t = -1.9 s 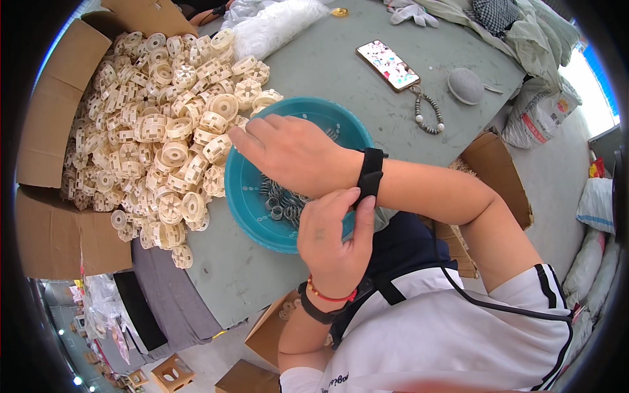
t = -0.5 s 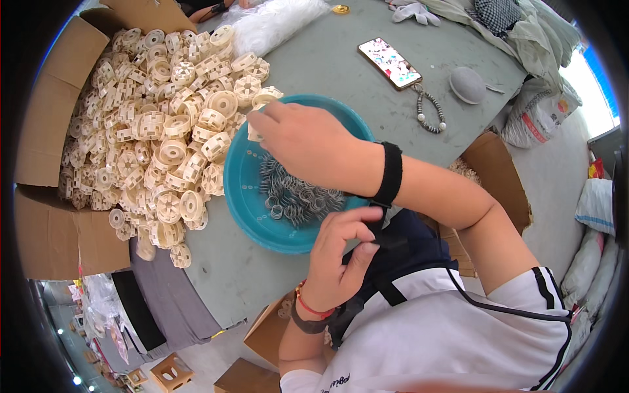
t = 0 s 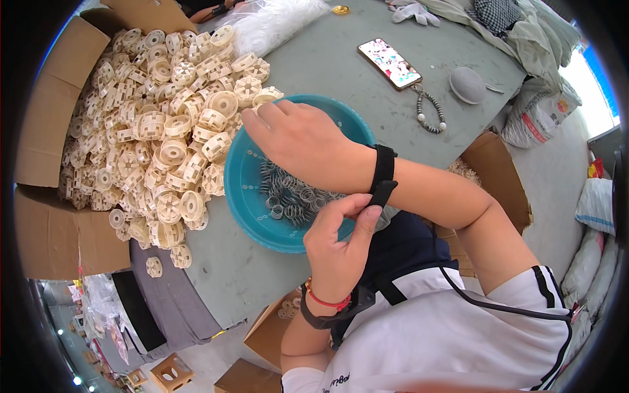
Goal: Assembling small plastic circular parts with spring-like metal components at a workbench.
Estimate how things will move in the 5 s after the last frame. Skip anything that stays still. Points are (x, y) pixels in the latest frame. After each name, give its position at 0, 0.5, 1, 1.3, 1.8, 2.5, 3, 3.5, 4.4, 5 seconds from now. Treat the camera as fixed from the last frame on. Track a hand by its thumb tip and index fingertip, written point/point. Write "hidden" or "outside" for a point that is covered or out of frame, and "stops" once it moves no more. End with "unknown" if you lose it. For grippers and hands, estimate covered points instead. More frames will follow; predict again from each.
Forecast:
cream plastic slotted wheel: (252, 120) (253, 114) (246, 117) (253, 142) (239, 110) (289, 197) (282, 194) (284, 194) (284, 177) (285, 338)
cream plastic spoked insert: hidden hidden hidden hidden hidden hidden hidden (292, 195) (318, 170) (489, 180)
left hand: (373, 208)/(363, 200) (382, 202)/(354, 212) (386, 203)/(368, 197) (388, 224)/(373, 217) (388, 220)/(357, 185) (309, 203)/(277, 179) (295, 197)/(275, 187) (299, 205)/(278, 190) (292, 191)/(286, 188) (275, 334)/(279, 335)
right hand: (275, 142)/(261, 116) (278, 132)/(258, 106) (259, 107)/(257, 83) (261, 142)/(256, 118) (251, 125)/(248, 91) (312, 191)/(291, 170) (310, 201)/(293, 170) (308, 197)/(305, 174) (330, 149)/(325, 145) (502, 156)/(500, 154)

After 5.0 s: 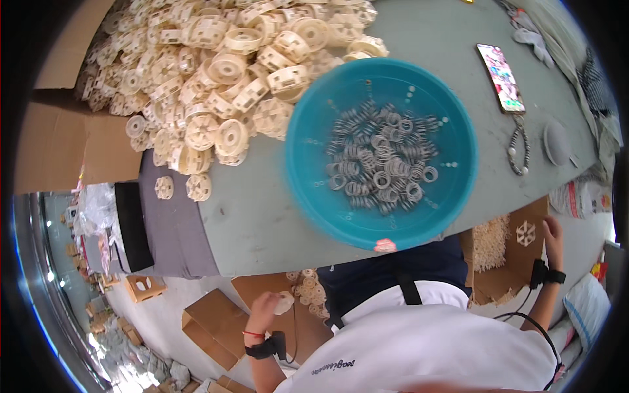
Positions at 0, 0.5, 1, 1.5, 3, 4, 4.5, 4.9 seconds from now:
cream plastic slotted wheel: (199, 187) (197, 186) (367, 202) (380, 201) (374, 184) hidden hidden hidden
cream plastic slotted wheel: (164, 188) (164, 188) (164, 188) (164, 188) (164, 188) (164, 188) (167, 187) (233, 216)
left hand: (276, 296)/(279, 297) (213, 185)/(185, 184) (400, 229)/(357, 166) (393, 206)/(371, 176) (363, 182)/(370, 172) (237, 246)/(245, 244) (177, 183)/(162, 185) (258, 225)/(233, 212)
right hand: (547, 220)/(546, 216) (523, 169)/(529, 157) (390, 217)/(388, 177) (401, 206)/(394, 179) (408, 182)/(408, 176) (539, 198)/(550, 190) (475, 192)/(482, 172) (469, 207)/(481, 186)

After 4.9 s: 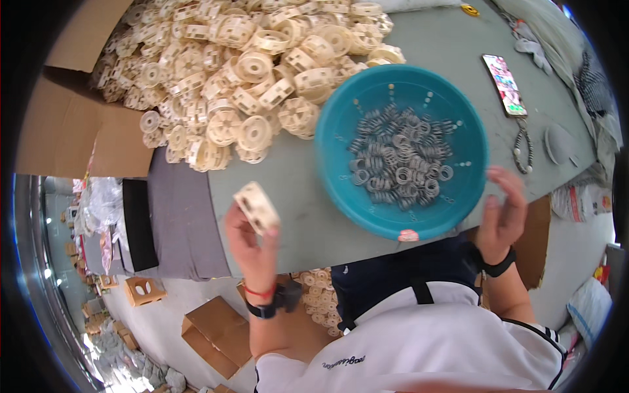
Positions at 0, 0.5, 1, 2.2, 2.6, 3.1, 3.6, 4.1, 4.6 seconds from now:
cream plastic slotted wheel: (257, 207) (437, 187) (447, 183) hidden hidden hidden hidden hidden hidden
cream plastic slotted wheel: (255, 134) (255, 134) (255, 134) (255, 134) (251, 136) (394, 176) (403, 181) (399, 174) (409, 174)
left hand: (278, 221)/(252, 207) (419, 199)/(389, 158) (422, 192)/(400, 173) (291, 266)/(284, 259) (262, 153)/(242, 142) (403, 186)/(381, 159) (403, 189)/(382, 171) (401, 183)/(380, 163) (412, 196)/(392, 159)
right hand: (482, 198)/(492, 176) (435, 199)/(430, 155) (435, 196)/(441, 168) (549, 195)/(560, 183) (490, 204)/(502, 184) (419, 195)/(421, 162) (425, 189)/(430, 163) (414, 200)/(419, 176) (426, 187)/(429, 173)

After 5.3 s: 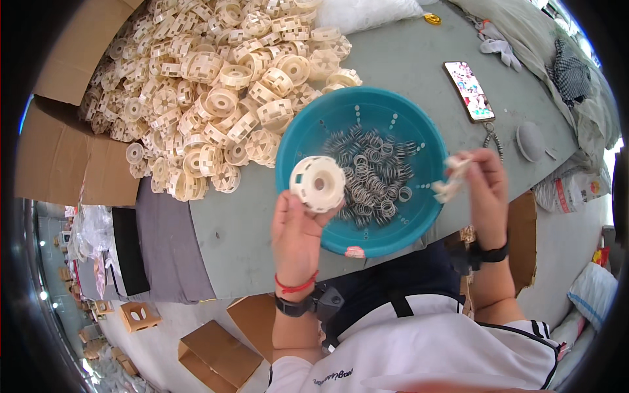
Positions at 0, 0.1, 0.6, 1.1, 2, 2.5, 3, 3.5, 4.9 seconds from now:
cream plastic slotted wheel: (317, 183) (300, 209) hidden hidden hidden hidden hidden hidden hidden
cream plastic slotted wheel: (262, 146) (262, 146) (262, 146) (254, 158) (364, 204) (356, 195) (318, 212) hidden hidden
cream plastic slotted wheel: hidden hidden hidden hidden (269, 155) (269, 155) (269, 155) (269, 155) (370, 214)
cream plastic spoked insert: (451, 180) (492, 177) hidden hidden hidden hidden hidden hidden hidden
cream plastic spoked insert: hidden hidden hidden hidden hidden (366, 197) (437, 184) hidden hidden
left hand: (291, 195)/(310, 185) (266, 222)/(288, 198) (281, 280)/(284, 273) (268, 160)/(238, 154) (374, 210)/(353, 200) (336, 201)/(347, 192) (297, 221)/(308, 216) (297, 306)/(293, 291) (382, 218)/(365, 201)
right hand: (471, 164)/(465, 159) (507, 171)/(502, 165) (509, 189)/(515, 176) (452, 217)/(455, 205) (394, 211)/(388, 188) (385, 189)/(376, 185) (459, 175)/(450, 163) (533, 201)/(541, 189) (400, 211)/(393, 197)

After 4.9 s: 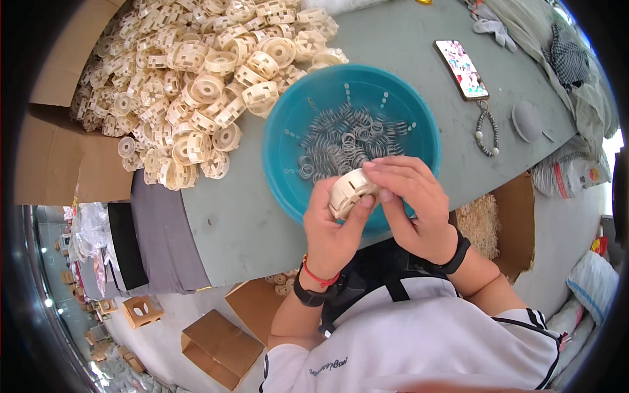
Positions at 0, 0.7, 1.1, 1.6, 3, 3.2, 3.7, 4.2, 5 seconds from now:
cream plastic slotted wheel: (353, 194) (352, 176) (352, 172) (356, 173) (258, 288) hidden hidden hidden hidden
cream plastic slotted wheel: (215, 164) (215, 164) (215, 164) (215, 164) (215, 164) (215, 164) (220, 169) (331, 186) (335, 181)
left hand: (368, 198)/(351, 181) (336, 187)/(339, 175) (342, 179)/(341, 176) (355, 184)/(344, 169) (250, 294)/(255, 297) (275, 299)/(272, 290) (233, 170)/(209, 164) (346, 205)/(309, 158) (347, 184)/(335, 177)
right hand: (387, 190)/(377, 175) (377, 169)/(372, 165) (378, 163)/(372, 157) (380, 166)/(377, 158) (525, 193)/(521, 187) (525, 190)/(529, 181) (440, 185)/(447, 166) (358, 194)/(353, 161) (361, 190)/(353, 157)

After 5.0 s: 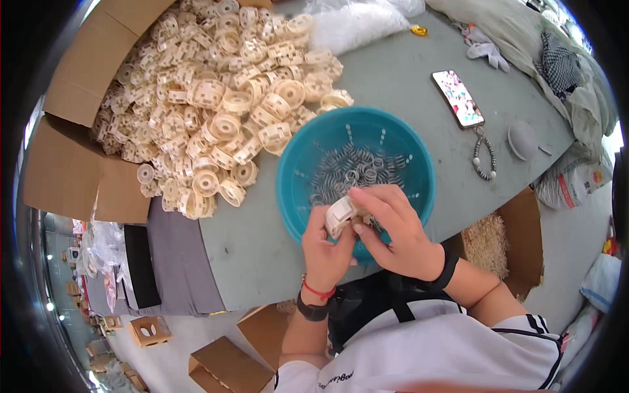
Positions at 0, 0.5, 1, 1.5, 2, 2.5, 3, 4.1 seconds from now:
cream plastic slotted wheel: (343, 216) (335, 200) (301, 198) (292, 321) hidden hidden hidden hidden
cream plastic slotted wheel: (231, 193) (231, 193) (231, 193) (231, 193) (225, 200) (313, 227) (330, 216) hidden
cream plastic spoked insert: hidden (355, 224) (410, 205) hidden hidden hidden hidden hidden
left hand: (354, 218)/(344, 212) (343, 219)/(333, 205) (307, 221)/(308, 215) (281, 314)/(278, 307) (242, 200)/(217, 191) (348, 224)/(333, 202) (362, 214)/(346, 195) (305, 334)/(303, 334)
right hand: (366, 223)/(357, 195) (364, 213)/(359, 204) (434, 193)/(432, 186) (522, 195)/(525, 184) (451, 210)/(447, 197) (368, 226)/(354, 209) (373, 214)/(365, 200) unknown

